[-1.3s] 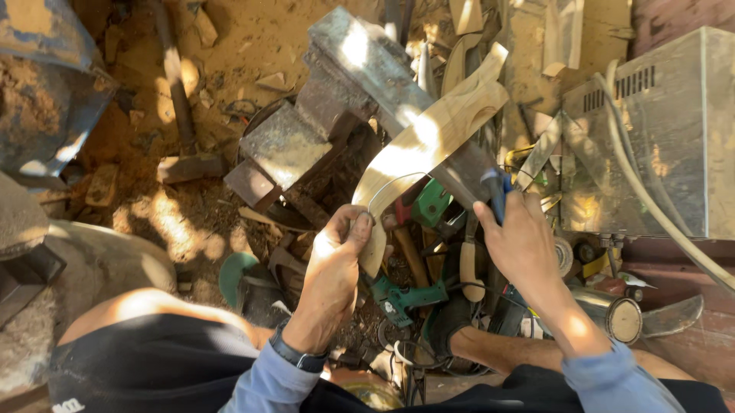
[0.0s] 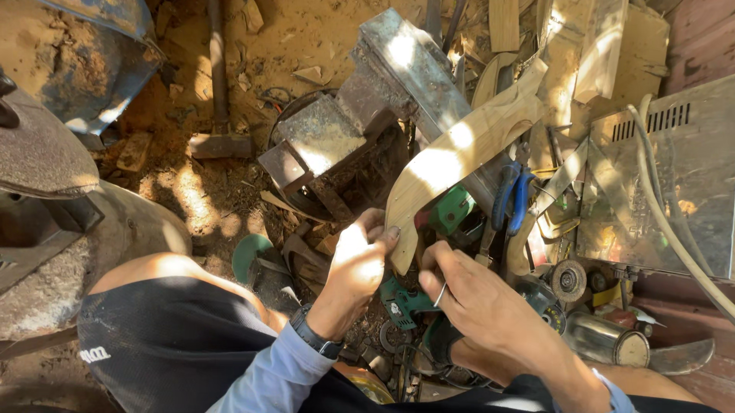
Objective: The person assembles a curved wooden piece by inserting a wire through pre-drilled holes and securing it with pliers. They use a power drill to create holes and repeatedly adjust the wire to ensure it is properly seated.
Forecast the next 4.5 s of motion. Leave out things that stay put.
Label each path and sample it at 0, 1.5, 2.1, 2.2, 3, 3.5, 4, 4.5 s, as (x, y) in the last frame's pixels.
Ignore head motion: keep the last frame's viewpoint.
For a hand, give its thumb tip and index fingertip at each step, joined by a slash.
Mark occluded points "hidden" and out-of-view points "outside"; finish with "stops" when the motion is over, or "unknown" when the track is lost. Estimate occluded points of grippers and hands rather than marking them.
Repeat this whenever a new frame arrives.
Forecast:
curved wooden piece: (454, 155) (479, 155) (474, 150) (476, 152) (485, 147) (482, 149) (476, 152) (478, 153)
thin metal wire: (440, 296) (416, 263) (437, 316) (424, 336) (413, 257) stops
left hand: (397, 229)/(399, 218) (410, 240)/(410, 217) (408, 241)/(410, 216) (407, 242)/(408, 218) (388, 257)/(391, 230) (395, 257)/(393, 232) stops
right hand: (425, 291)/(430, 274) (419, 283)/(430, 281) (445, 269)/(421, 284) (439, 271)/(419, 286) (428, 278)/(428, 275) (420, 263)/(408, 278) (421, 273)/(415, 276) (430, 271)/(420, 265)

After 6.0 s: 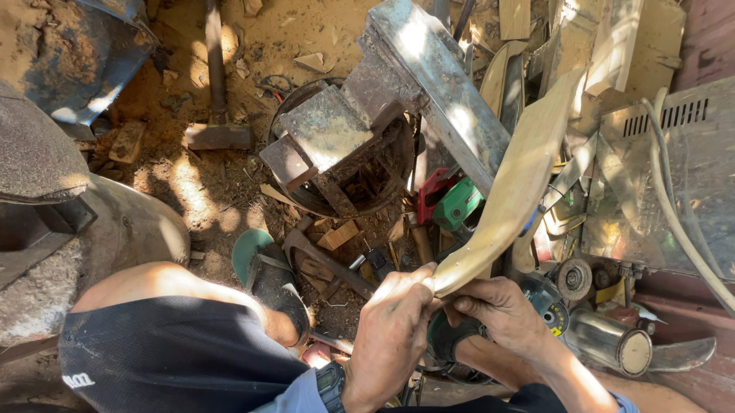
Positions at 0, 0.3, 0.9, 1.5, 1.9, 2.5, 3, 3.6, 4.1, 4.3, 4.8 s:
curved wooden piece: (523, 178) (534, 180) (474, 155) (465, 150) (473, 152) (472, 158) (465, 155) (470, 146) (470, 152) (468, 146) (464, 150)
thin metal wire: hidden hidden (475, 299) (476, 260) (479, 268) (488, 282) (469, 267) (454, 234) (454, 306) hidden hidden
blue-handled pliers: (533, 220) (537, 210) (545, 194) (508, 254) (483, 266) (469, 256) (460, 258) (519, 180) (518, 194) stops
left hand: (433, 308)/(434, 289) (444, 309)/(441, 287) (420, 223)/(416, 210) (428, 246)/(431, 234) (427, 238)/(433, 235) (430, 253)/(434, 251) (416, 232)/(425, 227) (420, 241)/(421, 237) (423, 252)/(431, 250) (419, 247)/(428, 244) (404, 226)/(390, 189)
right hand: (458, 305)/(442, 297) (456, 304)/(443, 296) (491, 202)/(542, 172) (484, 267)/(499, 254) (470, 286)/(476, 259) (487, 281)/(487, 262) (484, 280)/(494, 269) (489, 204)/(528, 187) (436, 263)/(432, 265) (435, 269)/(426, 262) (361, 243)/(362, 226)

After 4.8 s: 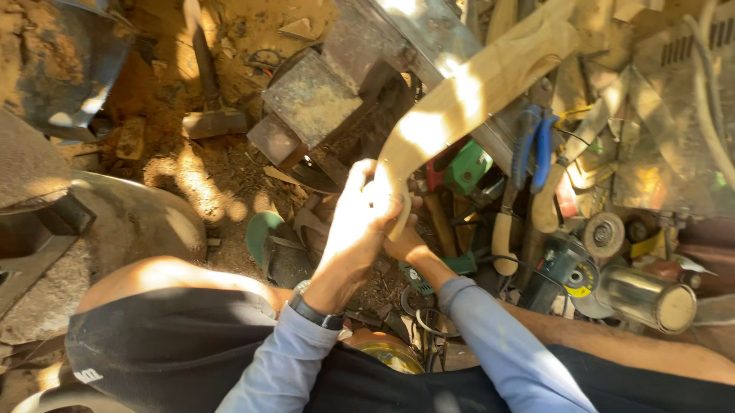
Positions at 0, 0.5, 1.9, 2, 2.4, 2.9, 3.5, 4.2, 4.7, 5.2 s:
curved wooden piece: (457, 106) (446, 99) (468, 107) (470, 109) (490, 119) (493, 131) (508, 132) (511, 136) (503, 146) (494, 143)
thin metal wire: hidden hidden (457, 216) (460, 217) (452, 206) (441, 209) (534, 187) (451, 233) (460, 243) (454, 242)
left hand: (399, 199)/(382, 160) (387, 182)/(385, 164) (413, 140)/(406, 147) (423, 149)/(430, 156) (432, 229)/(428, 187) (435, 236)/(432, 196) (433, 247)/(448, 219) (437, 252)/(443, 225) (443, 265)/(446, 232) (439, 262)/(444, 246)
right hand: (366, 220)/(365, 203) (386, 201)/(386, 191) (474, 218)/(461, 213) (475, 213)/(464, 207) (466, 215)/(469, 207) (450, 222)/(453, 212) (473, 244)/(466, 230) (455, 244)/(454, 241) (462, 254)/(457, 250) (460, 253)/(454, 254)

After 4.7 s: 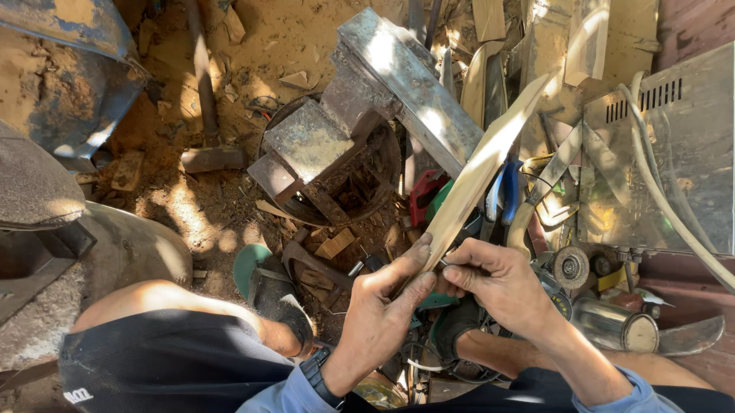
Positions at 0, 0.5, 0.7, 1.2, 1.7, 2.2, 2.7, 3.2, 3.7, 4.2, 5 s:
curved wooden piece: (477, 178) (468, 175) (471, 172) (419, 154) (336, 149) (344, 147) (345, 143) (347, 165) (368, 174) (407, 160) (440, 207)
thin metal wire: (444, 263) (439, 263) (441, 264) (445, 269) (424, 210) (438, 214) (447, 223) (441, 201) (471, 239) (436, 261) (468, 245)
blue-handled pliers: (503, 187) (503, 187) (503, 187) (502, 174) (510, 240) (443, 263) (446, 275) (480, 269) (495, 174) (510, 186) (510, 186)
left hand: (428, 280)/(430, 251) (425, 276)/(429, 263) (423, 261)/(416, 239) (409, 219)/(411, 193) (372, 198)/(396, 198) (393, 212)/(408, 215) (424, 260)/(416, 250) (398, 225)/(399, 233) (414, 246)/(414, 248) (435, 268)/(432, 255) (432, 246)/(420, 196)
right hand: (446, 273)/(442, 269) (444, 272)/(439, 273) (436, 280)/(433, 281) (477, 189)/(515, 163) (497, 266)/(516, 243) (447, 300)/(465, 269) (439, 307)/(465, 289) (466, 293)/(479, 288) (468, 198)/(501, 172) (445, 269)/(440, 248) (483, 255)/(465, 255)

